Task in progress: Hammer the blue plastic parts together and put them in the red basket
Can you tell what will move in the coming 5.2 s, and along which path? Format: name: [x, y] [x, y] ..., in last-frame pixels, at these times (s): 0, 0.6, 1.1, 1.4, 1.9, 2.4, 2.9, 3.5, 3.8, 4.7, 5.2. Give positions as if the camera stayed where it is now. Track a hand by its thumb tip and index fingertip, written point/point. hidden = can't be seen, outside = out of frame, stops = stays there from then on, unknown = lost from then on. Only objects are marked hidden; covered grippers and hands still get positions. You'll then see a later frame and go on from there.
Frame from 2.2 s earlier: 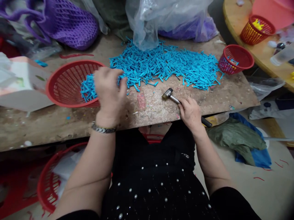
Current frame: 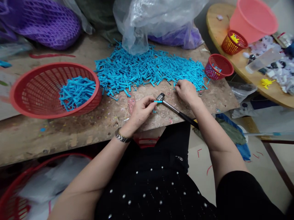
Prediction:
blue plastic part with pin: [158, 102] [157, 102] [160, 104] [163, 106] [166, 110] [166, 112] [167, 115] [169, 123] [169, 126] [167, 122] [168, 123]
blue plastic part with pin: hidden hidden [171, 92] [173, 97] [172, 104] [173, 109] [170, 113] [170, 120] [170, 120] [170, 115] [171, 116]
left hand: [158, 103]/[156, 103] [158, 103]/[156, 103] [162, 105]/[158, 105] [166, 107]/[163, 107] [170, 110]/[168, 108] [169, 111]/[166, 112] [170, 115]/[168, 115] [170, 122]/[168, 124] [169, 125]/[168, 126] [170, 119]/[167, 120] [171, 119]/[168, 121]
right hand: [176, 87]/[175, 88] [179, 87]/[174, 85] [170, 98]/[172, 97] [168, 102]/[170, 102] [166, 106]/[164, 106] [170, 111]/[166, 109] [172, 113]/[170, 112] [173, 124]/[168, 125] [171, 127]/[167, 129] [176, 122]/[171, 116] [176, 122]/[170, 116]

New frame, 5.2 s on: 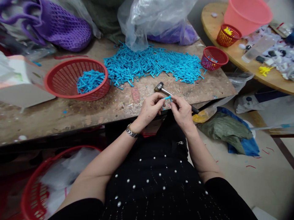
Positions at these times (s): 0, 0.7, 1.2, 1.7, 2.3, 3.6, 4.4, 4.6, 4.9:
blue plastic part with pin: [165, 104] [164, 108] [164, 108] [164, 108] [164, 104] hidden hidden hidden [161, 97]
blue plastic part with pin: [168, 98] [167, 98] [166, 98] [167, 98] [167, 97] [167, 98] [166, 96] [166, 96] [161, 91]
left hand: [167, 99]/[165, 102] [166, 99]/[166, 100] [165, 99]/[166, 101] [164, 101]/[166, 101] [165, 100]/[167, 100] [165, 99]/[167, 101] [165, 100]/[164, 106] [162, 101]/[163, 105] [155, 95]/[156, 100]

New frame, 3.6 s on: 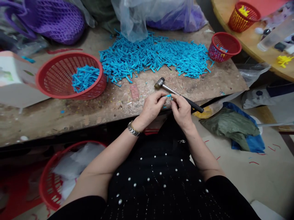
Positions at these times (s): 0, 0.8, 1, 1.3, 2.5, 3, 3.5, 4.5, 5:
small mallet with black grip: [179, 97] [179, 97] [179, 97] [179, 96] [179, 102] [188, 91] [183, 99] [182, 96] [180, 93]
blue plastic part with pin: hidden hidden hidden [161, 95] [157, 93] [157, 93] [156, 93] [96, 59] hidden
blue plastic part with pin: [168, 96] [168, 94] [167, 93] [161, 88] [157, 90] [157, 89] [156, 89] [99, 57] hidden
left hand: [166, 98]/[168, 99] [166, 98]/[165, 105] [163, 100]/[164, 103] [155, 93]/[156, 98] [152, 90]/[152, 94] [152, 91]/[152, 95] [151, 91]/[152, 94] [94, 68]/[99, 72] [88, 64]/[91, 64]
right hand: [173, 101]/[168, 97] [172, 100]/[169, 95] [170, 100]/[170, 93] [173, 97]/[171, 93] [177, 102]/[173, 96] [187, 99]/[183, 83] [181, 99]/[178, 90] [179, 93]/[177, 90] [185, 75]/[182, 76]

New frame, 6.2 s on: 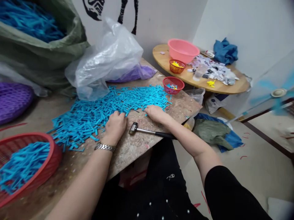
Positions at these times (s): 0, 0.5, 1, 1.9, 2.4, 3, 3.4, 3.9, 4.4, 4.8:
blue plastic part with pin: hidden hidden hidden hidden hidden [138, 113] [132, 116] [130, 117] [131, 120] [134, 120]
left hand: [125, 118]/[124, 119] [121, 119]/[121, 123] [117, 121]/[119, 122] [118, 121]/[118, 125] [118, 122]/[118, 126] [122, 120]/[123, 123] [130, 122]/[129, 126] [126, 118]/[125, 121] [123, 117]/[121, 119] [126, 116]/[126, 118]
right hand: [148, 112]/[147, 113] [149, 114]/[147, 114] [148, 114]/[146, 115] [147, 116]/[145, 116] [147, 116]/[145, 117] [141, 114]/[140, 115] [133, 117]/[129, 117] [131, 118]/[128, 119] [132, 119]/[131, 121] [135, 118]/[134, 121]

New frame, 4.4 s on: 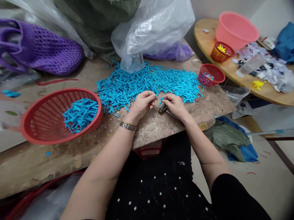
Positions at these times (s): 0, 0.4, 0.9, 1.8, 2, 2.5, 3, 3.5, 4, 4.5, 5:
blue plastic part with pin: [161, 101] [164, 102] [163, 102] [163, 98] [164, 98] [165, 102] [167, 98] [165, 99] stops
blue plastic part with pin: [155, 98] hidden hidden [155, 96] [157, 97] [161, 99] [164, 101] [163, 101] [163, 103] stops
left hand: [157, 96]/[155, 98] [159, 96]/[158, 98] [160, 98]/[158, 100] [156, 93]/[154, 95] [157, 95]/[155, 96] [161, 101]/[164, 99] [162, 103]/[163, 104] [162, 102]/[163, 103] [162, 102]/[162, 104] [162, 102]/[161, 105] [164, 104]/[163, 104]
right hand: [162, 100]/[161, 102] [165, 101]/[164, 103] [165, 101]/[163, 103] [161, 101]/[163, 102] [163, 100]/[164, 103] [166, 103]/[165, 107] [169, 100]/[166, 102] [168, 101]/[164, 100] [167, 102]/[164, 101] [165, 103]/[163, 103] [169, 102]/[166, 101]

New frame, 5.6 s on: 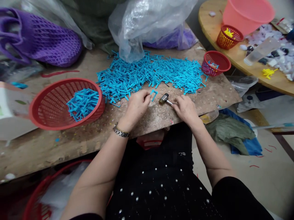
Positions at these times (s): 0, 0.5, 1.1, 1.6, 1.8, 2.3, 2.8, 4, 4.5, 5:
small mallet with black grip: [180, 109] [180, 109] [177, 109] [176, 101] [178, 107] [182, 108] stops
blue plastic part with pin: [154, 92] [153, 95] [154, 98] [154, 97] [155, 98] [134, 91] hidden hidden hidden hidden
blue plastic part with pin: [153, 97] [152, 100] [153, 101] [154, 101] [154, 101] [134, 95] hidden hidden hidden hidden
blue plastic part with pin: hidden hidden [146, 94] [146, 94] [146, 94] [146, 94] [146, 94] [159, 96] [163, 98] [159, 98]
left hand: [150, 96]/[151, 101] [149, 98]/[148, 104] [150, 99]/[149, 103] [150, 99]/[150, 103] [150, 99]/[149, 103] [134, 95]/[136, 99] [80, 89]/[79, 82] [153, 96]/[155, 96] [163, 99]/[163, 98] [160, 98]/[157, 97]
right hand: [173, 104]/[173, 102] [175, 106]/[175, 107] [170, 106]/[166, 104] [174, 102]/[167, 94] [172, 104]/[166, 99] [175, 104]/[172, 100] [174, 105]/[171, 101] [165, 100]/[165, 97] [165, 99]/[162, 100] [178, 81]/[175, 82]

